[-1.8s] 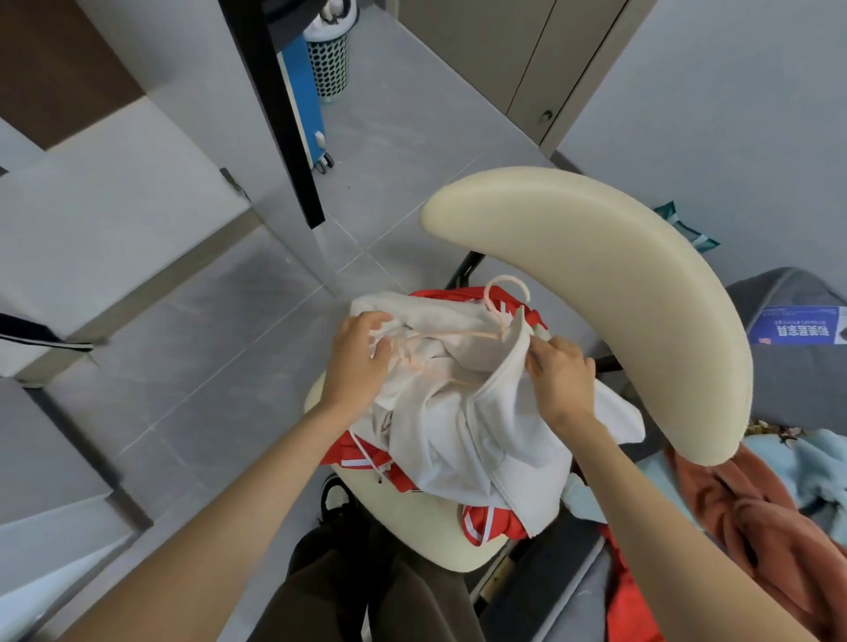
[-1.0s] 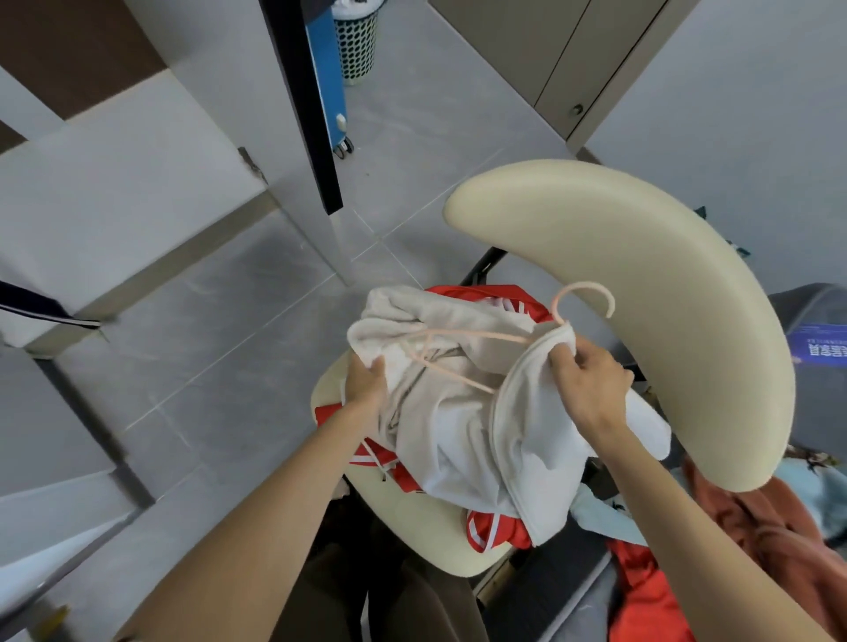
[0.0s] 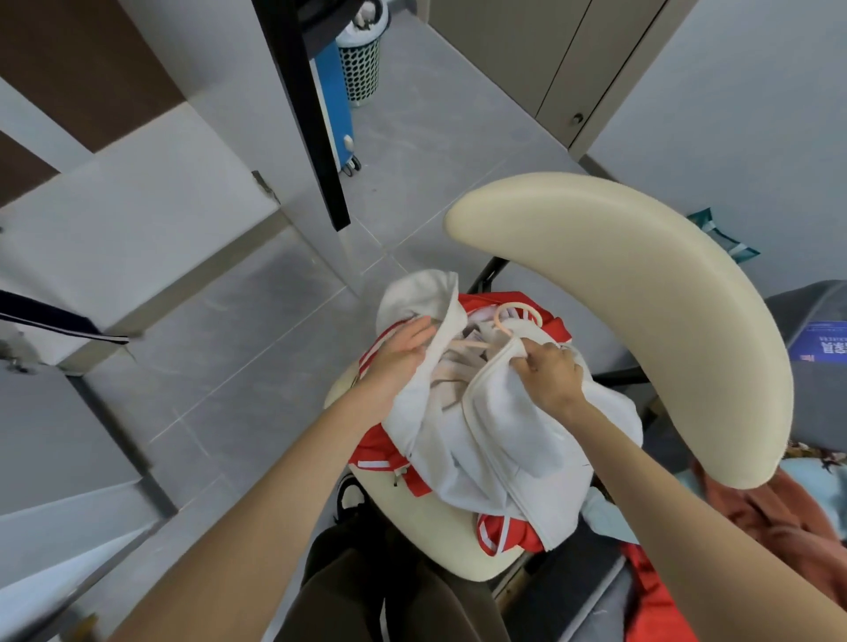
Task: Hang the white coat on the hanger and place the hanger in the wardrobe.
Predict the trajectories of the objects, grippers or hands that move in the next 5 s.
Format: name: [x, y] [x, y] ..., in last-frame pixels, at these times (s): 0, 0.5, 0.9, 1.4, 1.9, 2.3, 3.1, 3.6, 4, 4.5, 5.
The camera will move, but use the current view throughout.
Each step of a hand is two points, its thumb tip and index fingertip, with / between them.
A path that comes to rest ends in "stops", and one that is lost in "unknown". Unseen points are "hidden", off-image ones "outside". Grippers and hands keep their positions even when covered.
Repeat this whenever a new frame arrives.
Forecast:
white hooded jacket with red stripes: [483, 417] [478, 414] [476, 403] [465, 411] [468, 413] [467, 428] [500, 504] [486, 484] [489, 490] [504, 606] [488, 560]
pink plastic hanger: [500, 338] [494, 330] [482, 316] stops
left hand: [427, 354]/[430, 317] [421, 369]/[429, 381] [449, 355]/[446, 335] [401, 421]/[394, 396] [407, 455]/[406, 432] [424, 446]/[423, 444] [471, 531]/[453, 470] [434, 529]/[459, 502] [441, 494]/[442, 494] [447, 569]/[451, 545] [482, 606]/[492, 579]
right hand: [521, 356]/[520, 354] [513, 352]/[509, 346] [502, 346]/[497, 325] [494, 429]/[483, 412] [462, 485]/[461, 451] [485, 452]/[481, 450] [519, 532]/[508, 512] [483, 505]/[492, 521] [515, 469]/[508, 480] [522, 508]/[503, 499] [476, 555]/[488, 567]

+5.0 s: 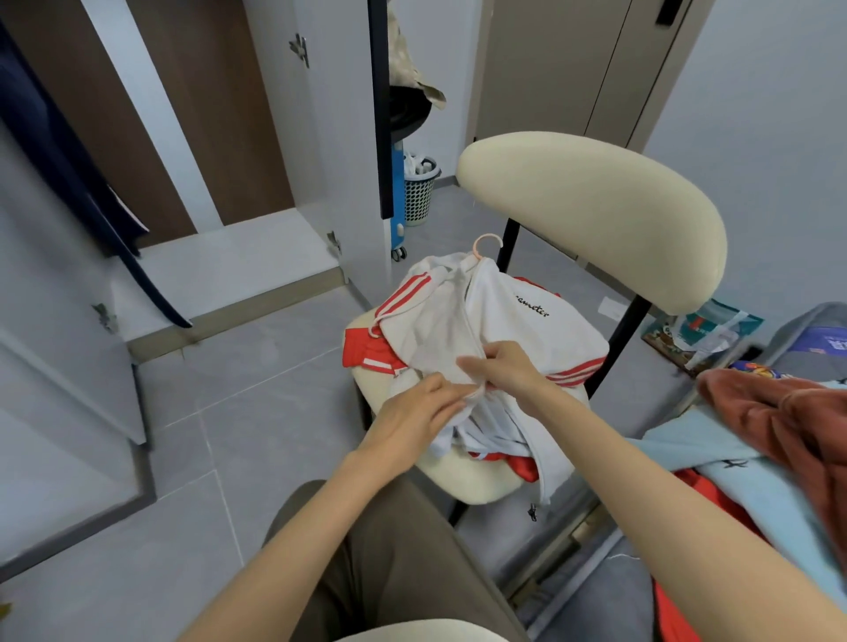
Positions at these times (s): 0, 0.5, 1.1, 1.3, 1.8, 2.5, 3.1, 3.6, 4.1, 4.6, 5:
white hooded jacket with red stripes: [470, 351] [472, 357] [482, 365] [493, 369] [490, 376] [478, 393] [481, 371] [478, 369] [482, 372] [485, 376] [485, 378]
left hand: [461, 402]/[474, 382] [393, 386]/[389, 387] [438, 417]/[459, 390] [479, 454]/[496, 421] [407, 438]/[422, 411] [414, 419]/[428, 391] [432, 421]/[429, 394] [423, 417]/[427, 427] [450, 424]/[448, 414] [454, 434]/[445, 421] [461, 440]/[449, 423]
right hand: [459, 353]/[470, 367] [523, 301]/[514, 298] [512, 437]/[517, 418] [515, 484]/[535, 434] [548, 434]/[543, 417] [529, 375]/[519, 371] [477, 421]/[475, 395] [427, 461]/[445, 422] [530, 454]/[502, 434] [495, 463]/[504, 454] [479, 466]/[493, 465]

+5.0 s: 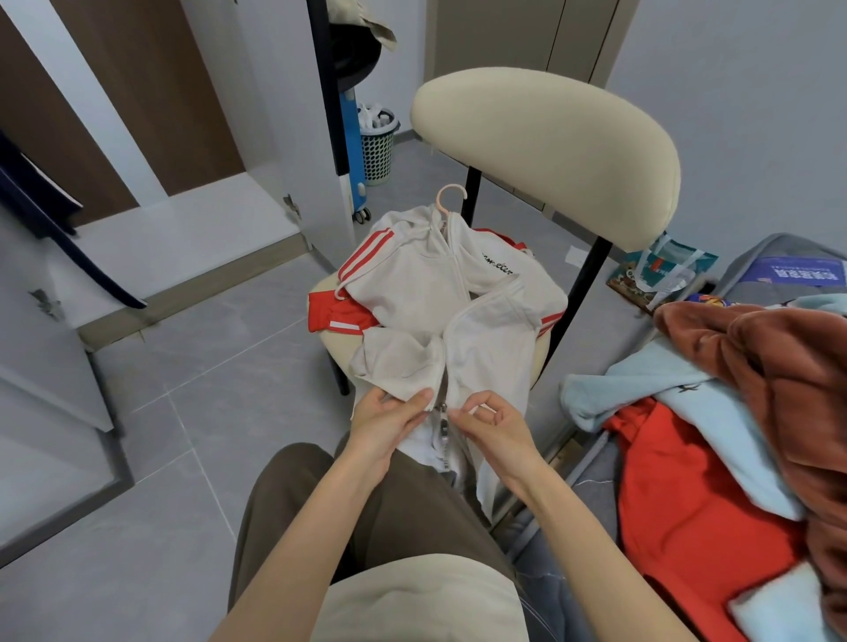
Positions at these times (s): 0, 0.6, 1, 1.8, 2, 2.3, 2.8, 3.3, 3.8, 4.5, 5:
white hooded jacket with red stripes: [450, 328] [450, 329] [449, 328] [448, 327] [448, 329] [446, 328] [447, 328] [446, 327] [436, 340] [442, 340] [441, 332]
left hand: [430, 390]/[417, 375] [434, 386]/[423, 379] [436, 393]/[427, 380] [432, 400]/[410, 403] [431, 409]/[410, 410] [427, 413]/[411, 406] [409, 397]/[403, 385] [415, 397]/[416, 399] [382, 410]/[367, 413] [415, 412]/[393, 433] [469, 340]/[457, 359]
right hand: [449, 413]/[462, 411] [445, 409]/[454, 409] [450, 404]/[468, 407] [431, 417]/[456, 404] [425, 432]/[449, 423] [440, 406]/[440, 397] [433, 394]/[432, 403] [430, 382]/[429, 392] [460, 339]/[454, 348] [498, 301]/[493, 308] [492, 288]/[485, 300]

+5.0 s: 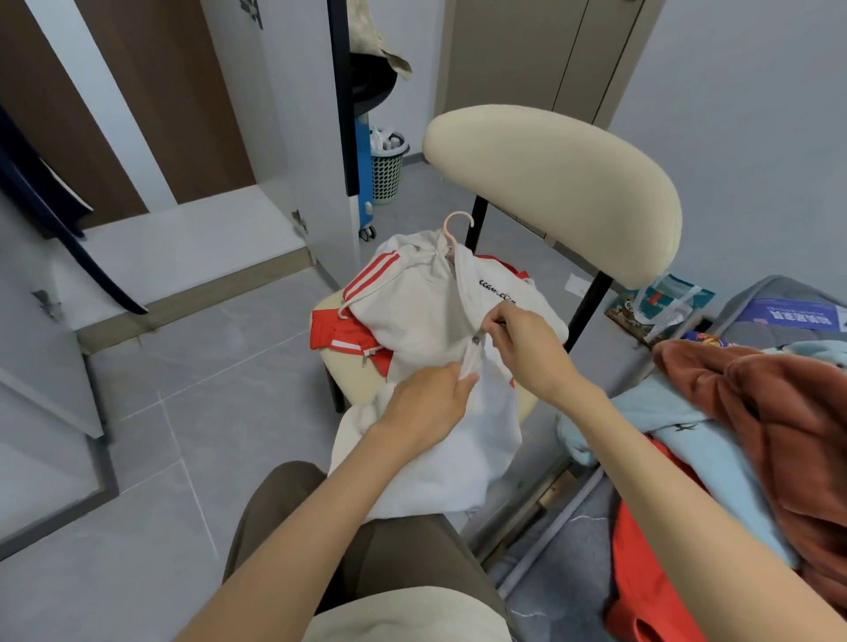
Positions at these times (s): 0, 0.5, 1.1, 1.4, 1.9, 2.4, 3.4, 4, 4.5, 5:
white hooded jacket with red stripes: [443, 360] [443, 373] [452, 386] [434, 388] [432, 383] [431, 330] outside outside outside outside
pink plastic hanger: [453, 245] [453, 245] [453, 245] [453, 245] [463, 249] [425, 171] hidden hidden hidden hidden
left hand: [471, 369]/[458, 387] [440, 400]/[409, 379] [458, 341]/[442, 356] [403, 395]/[378, 400] [398, 404]/[375, 406] [445, 283]/[417, 294] outside outside outside outside
right hand: [496, 320]/[488, 331] [489, 297]/[481, 308] [490, 278]/[485, 289] [499, 256]/[491, 262] [472, 241]/[486, 235] [443, 152]/[444, 149] unknown

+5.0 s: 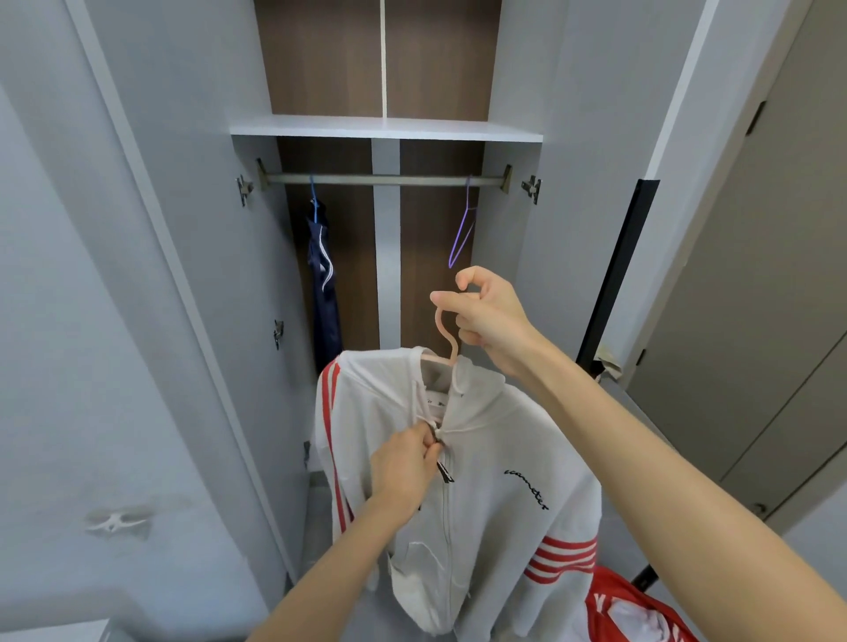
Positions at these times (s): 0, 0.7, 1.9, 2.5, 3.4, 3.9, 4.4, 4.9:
white hooded jacket with red stripes: [450, 496] [442, 500] [364, 464] [363, 481] [376, 474] [383, 478] [380, 491] [382, 472]
pink plastic hanger: [451, 363] [432, 365] [357, 340] [370, 360] [370, 350] [385, 353] [381, 369] [363, 355]
left hand: [439, 437]/[433, 449] [414, 364]/[404, 381] [348, 352]/[352, 367] [360, 372]/[357, 386] [363, 349]/[366, 375] [383, 352]/[378, 383] [373, 367]/[367, 396] [353, 360]/[359, 374]
right hand: [437, 297]/[456, 290] [418, 291]/[424, 289] [402, 322]/[398, 327] [446, 308]/[431, 317] [428, 329]/[434, 338] [440, 346]/[434, 332] [447, 354]/[451, 373] [442, 345]/[438, 345]

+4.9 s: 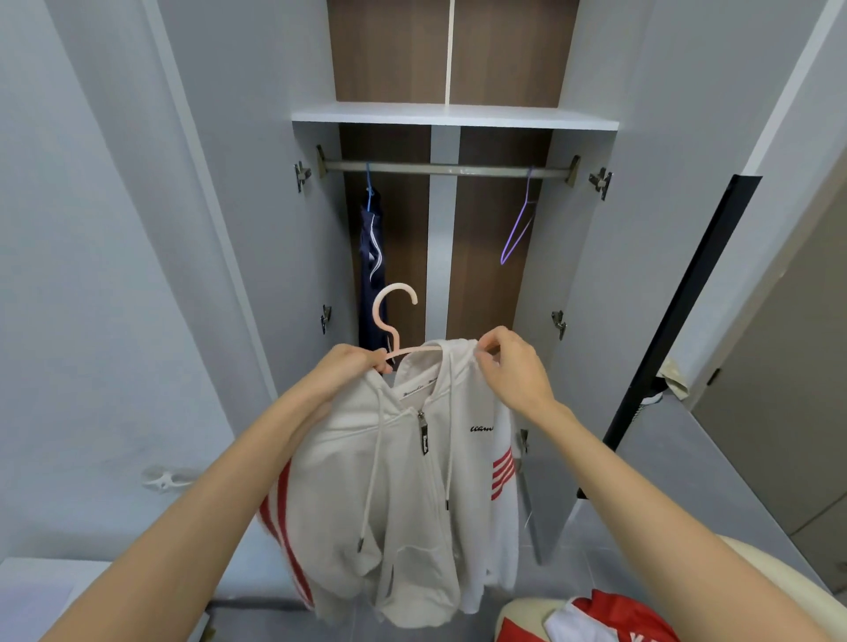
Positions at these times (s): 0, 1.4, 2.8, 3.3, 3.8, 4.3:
white hooded jacket with red stripes: [404, 477] [451, 470] [405, 478] [432, 478] [428, 429] [393, 342]
pink plastic hanger: [394, 353] [441, 339] [431, 340] [448, 332] [421, 296] [417, 259]
left hand: [385, 357]/[388, 373] [468, 344]/[461, 348] [432, 351]/[423, 366] [456, 327]/[430, 357] [420, 288]/[407, 313] [411, 277]/[416, 277]
right hand: [480, 350]/[477, 349] [495, 393]/[514, 399] [526, 379]/[516, 379] [493, 339]/[482, 341] [482, 301]/[474, 304] [467, 258]/[458, 255]

